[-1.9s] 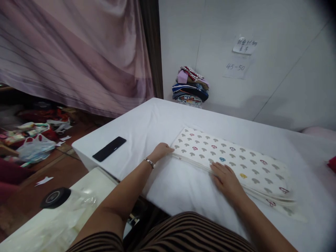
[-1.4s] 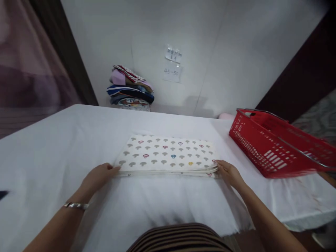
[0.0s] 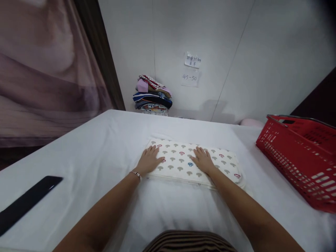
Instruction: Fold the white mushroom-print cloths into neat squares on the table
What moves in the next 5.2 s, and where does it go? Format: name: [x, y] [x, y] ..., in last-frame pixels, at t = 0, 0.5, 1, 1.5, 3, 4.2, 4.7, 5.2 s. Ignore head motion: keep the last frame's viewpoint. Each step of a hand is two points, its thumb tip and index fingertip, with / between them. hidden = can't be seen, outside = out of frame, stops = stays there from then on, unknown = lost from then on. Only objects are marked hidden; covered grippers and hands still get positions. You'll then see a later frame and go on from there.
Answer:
left hand: [162, 158]/[158, 149] [166, 148]/[163, 141] [166, 148]/[163, 141] [162, 161]/[161, 151] [158, 175]/[159, 175] [139, 177]/[142, 176] unknown
right hand: [192, 157]/[193, 151] [204, 153]/[206, 147] [219, 157]/[221, 152] [217, 177]/[215, 167] [182, 180]/[179, 179] [182, 184]/[177, 180] [234, 195]/[226, 184] [243, 184]/[236, 181]

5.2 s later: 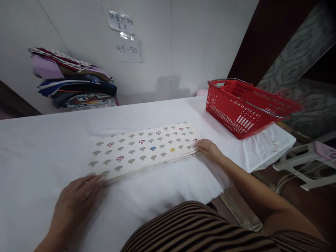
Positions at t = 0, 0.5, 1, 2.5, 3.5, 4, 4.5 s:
white mushroom-print cloth: [148, 149] [147, 150] [148, 150] [154, 150] [154, 148] [148, 138] [149, 137]
left hand: [103, 182]/[109, 175] [165, 159]/[166, 159] [167, 162]/[167, 161] [124, 147]/[125, 145] [102, 135]/[97, 138] [100, 129]/[95, 132] [94, 142]/[91, 148]
right hand: [198, 147]/[194, 147] [195, 149]/[192, 150] [199, 153]/[194, 152] [186, 135]/[186, 129] [184, 121]/[187, 119] [173, 114]/[177, 112] [182, 124]/[187, 124]

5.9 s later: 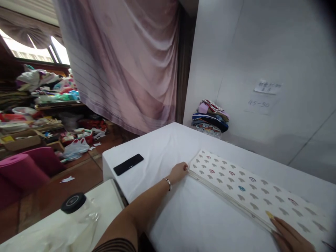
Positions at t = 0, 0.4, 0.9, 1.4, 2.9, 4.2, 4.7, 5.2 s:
white mushroom-print cloth: [243, 189] [243, 189] [242, 187] [243, 188] [248, 185] [258, 184] stops
left hand: [185, 172]/[188, 168] [186, 169]/[187, 167] [190, 168]/[187, 173] [187, 171]/[187, 172] [191, 167]/[189, 168] [261, 209]/[257, 212] [259, 212]/[259, 214] [257, 210]/[259, 214]

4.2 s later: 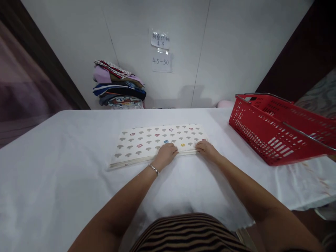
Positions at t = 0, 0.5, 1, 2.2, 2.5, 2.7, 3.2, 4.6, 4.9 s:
left hand: [178, 151]/[177, 154] [178, 153]/[179, 154] [177, 153]/[179, 154] [176, 154]/[178, 156] [176, 155]/[178, 156] [176, 155]/[178, 156] [171, 148]/[170, 149] [147, 136]/[141, 131] [147, 136]/[141, 131]
right hand: [197, 148]/[194, 150] [200, 152]/[195, 150] [201, 143]/[198, 142] [189, 130]/[192, 126] [188, 129]/[191, 125] [184, 132]/[187, 127] [180, 146]/[182, 139] [161, 135]/[164, 129] [166, 134]/[169, 129]

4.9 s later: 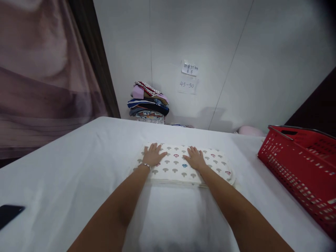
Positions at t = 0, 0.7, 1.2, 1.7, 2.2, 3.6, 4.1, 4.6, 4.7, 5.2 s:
white mushroom-print cloth: [184, 165] [183, 168] [191, 168] [224, 164] [225, 164] [217, 164] [216, 164] [219, 165] [219, 165] [202, 172]
left hand: [166, 153]/[161, 146] [146, 153]/[142, 154] [166, 139]/[165, 139] [222, 144]/[219, 142] [227, 156]/[224, 156] [202, 156]/[198, 149] [203, 159]/[200, 152] [198, 161]/[192, 152] [196, 163]/[189, 154] [176, 152]/[177, 146]
right hand: [184, 155]/[188, 149] [184, 145]/[188, 141] [185, 145]/[184, 143] unknown

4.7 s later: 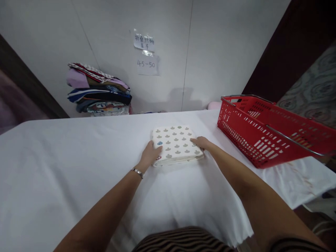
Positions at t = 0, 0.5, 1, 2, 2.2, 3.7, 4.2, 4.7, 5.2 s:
white mushroom-print cloth: [176, 144] [158, 153] stops
left hand: [161, 147]/[155, 141] [139, 143]/[141, 136] [162, 173]/[161, 168] [167, 174]/[164, 173] [168, 172]/[165, 173] [168, 172]/[167, 175] [168, 174]/[168, 172] [167, 175]/[168, 175] [171, 177]/[170, 175]
right hand: [190, 140]/[195, 143] [172, 181]/[173, 183] [183, 141]/[185, 144] [185, 142]/[183, 141] [184, 149]/[180, 148] [185, 153]/[182, 155] [184, 156]/[183, 157] [184, 155]/[183, 156] [185, 158]/[182, 157]

